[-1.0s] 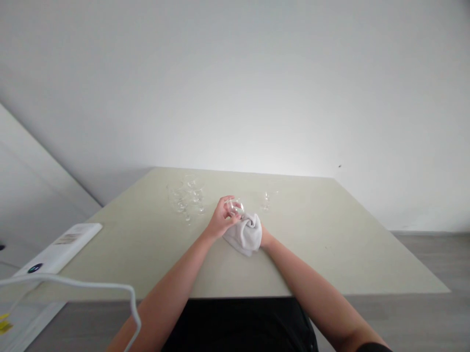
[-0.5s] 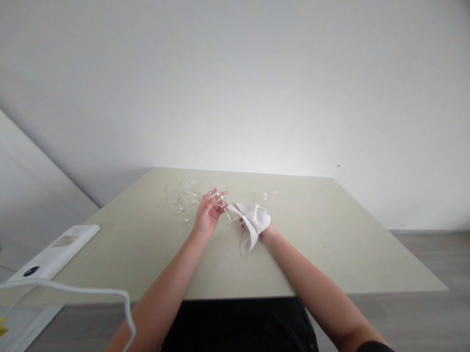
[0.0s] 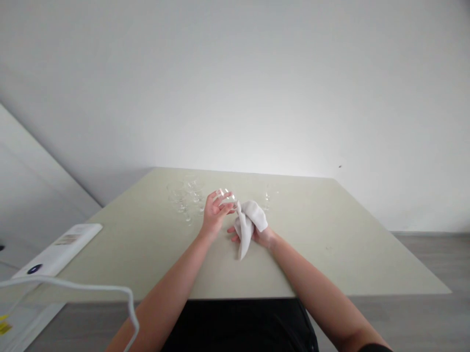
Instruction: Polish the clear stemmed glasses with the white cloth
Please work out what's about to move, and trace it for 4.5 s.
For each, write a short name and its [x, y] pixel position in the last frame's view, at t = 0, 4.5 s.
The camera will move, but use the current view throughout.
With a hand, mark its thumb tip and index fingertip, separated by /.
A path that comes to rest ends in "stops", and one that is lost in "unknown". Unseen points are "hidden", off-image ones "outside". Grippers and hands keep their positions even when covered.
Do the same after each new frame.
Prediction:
white cloth: [248, 223] [237, 252]
clear stemmed glass: [227, 201] [274, 206]
left hand: [233, 206]/[224, 194] [224, 199]/[208, 182]
right hand: [248, 212]/[234, 218] [236, 233]/[233, 243]

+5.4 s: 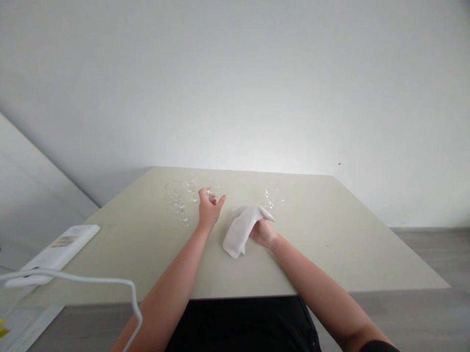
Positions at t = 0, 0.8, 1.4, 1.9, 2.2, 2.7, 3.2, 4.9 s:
white cloth: hidden [245, 231] [243, 226] [243, 220] [247, 232] [247, 231] [252, 238] hidden
clear stemmed glass: [211, 196] [236, 219] [235, 215] [237, 214] stops
left hand: [224, 197]/[210, 189] [239, 216]/[239, 212] [239, 213]/[240, 207] [235, 210]/[235, 210] [240, 210]/[240, 210] [238, 210]/[238, 205] [238, 211]/[238, 211] [236, 214]/[238, 213]

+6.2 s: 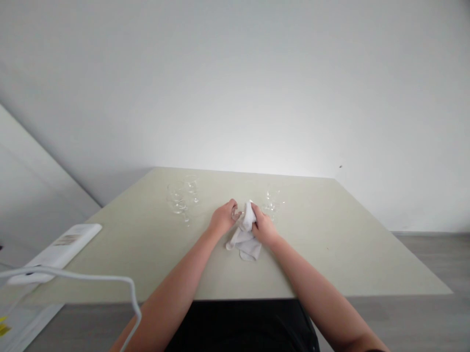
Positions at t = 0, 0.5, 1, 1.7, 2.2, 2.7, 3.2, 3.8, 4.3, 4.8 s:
white cloth: [246, 234] [244, 240] [245, 239] [248, 245] [250, 250] [251, 248] [253, 246] [246, 248] [241, 243] [237, 247]
clear stemmed glass: [239, 212] [241, 212] [240, 209] [242, 208] [242, 210] [246, 210] [247, 210] [244, 208] [239, 202] [237, 201]
left hand: [241, 212]/[237, 211] [249, 217]/[242, 212] [250, 217]/[247, 209] [242, 208]/[244, 201] [238, 208]/[245, 206] [241, 204]/[248, 205] [244, 207]/[247, 204] [249, 215]/[250, 206] [245, 206]/[244, 204] [244, 208]/[242, 198]
right hand: [255, 225]/[248, 205] [244, 231]/[239, 218] [245, 228]/[247, 230] [242, 226]/[239, 225] [240, 231]/[239, 229] unknown

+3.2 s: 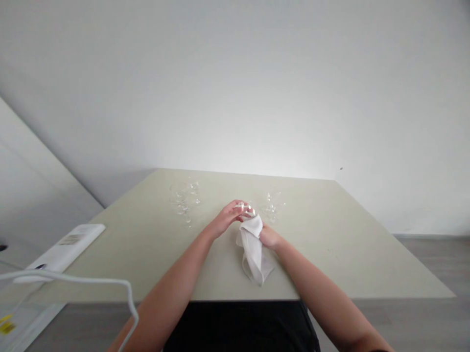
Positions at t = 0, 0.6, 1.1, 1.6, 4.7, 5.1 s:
white cloth: [253, 247] [245, 249] [241, 245] [237, 248] [244, 280] [245, 281]
clear stemmed glass: [247, 211] [244, 209] [240, 204] [237, 202] [273, 218] [273, 218]
left hand: [244, 209]/[248, 205] [249, 217]/[250, 207] [245, 208]/[245, 206] [244, 210]/[242, 200] [254, 224]/[259, 218] [224, 200]/[212, 192]
right hand: [243, 228]/[238, 221] [243, 224]/[237, 221] [242, 225]/[237, 222] [242, 222]/[236, 223] [242, 265]/[235, 268] [239, 269]/[234, 268]

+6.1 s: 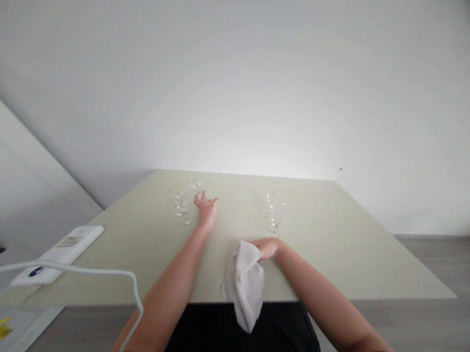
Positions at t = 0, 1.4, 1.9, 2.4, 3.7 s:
white cloth: [246, 282] [246, 281] [245, 277] hidden [247, 253]
clear stemmed glass: [197, 192] [205, 195] [219, 199] [235, 207] [238, 218]
left hand: [217, 198]/[205, 190] [224, 199]/[223, 193] [230, 204]/[231, 198] [238, 210]/[236, 210] [245, 216]/[243, 218]
right hand: [240, 271]/[239, 271] [239, 271]/[237, 270] [238, 239]/[235, 249] unknown

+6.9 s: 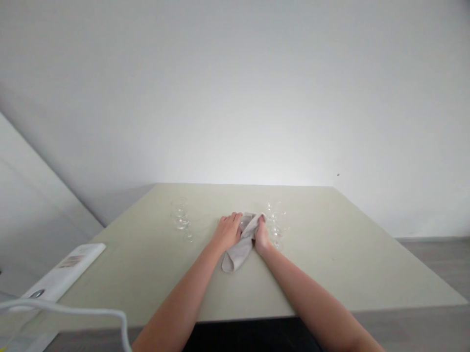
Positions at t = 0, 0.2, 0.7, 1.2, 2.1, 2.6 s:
clear stemmed glass: [246, 222] [243, 223] [242, 221] [244, 226] [237, 230] [237, 230]
left hand: [237, 229]/[243, 217] [237, 229]/[238, 222] [237, 221]/[238, 218] [242, 225]/[244, 218] [235, 232]/[236, 228] [236, 232]/[236, 230]
right hand: [258, 215]/[245, 217] [264, 213]/[244, 215] [238, 232]/[244, 217] [248, 221]/[246, 219] [240, 242]/[237, 221] [239, 244]/[237, 223]

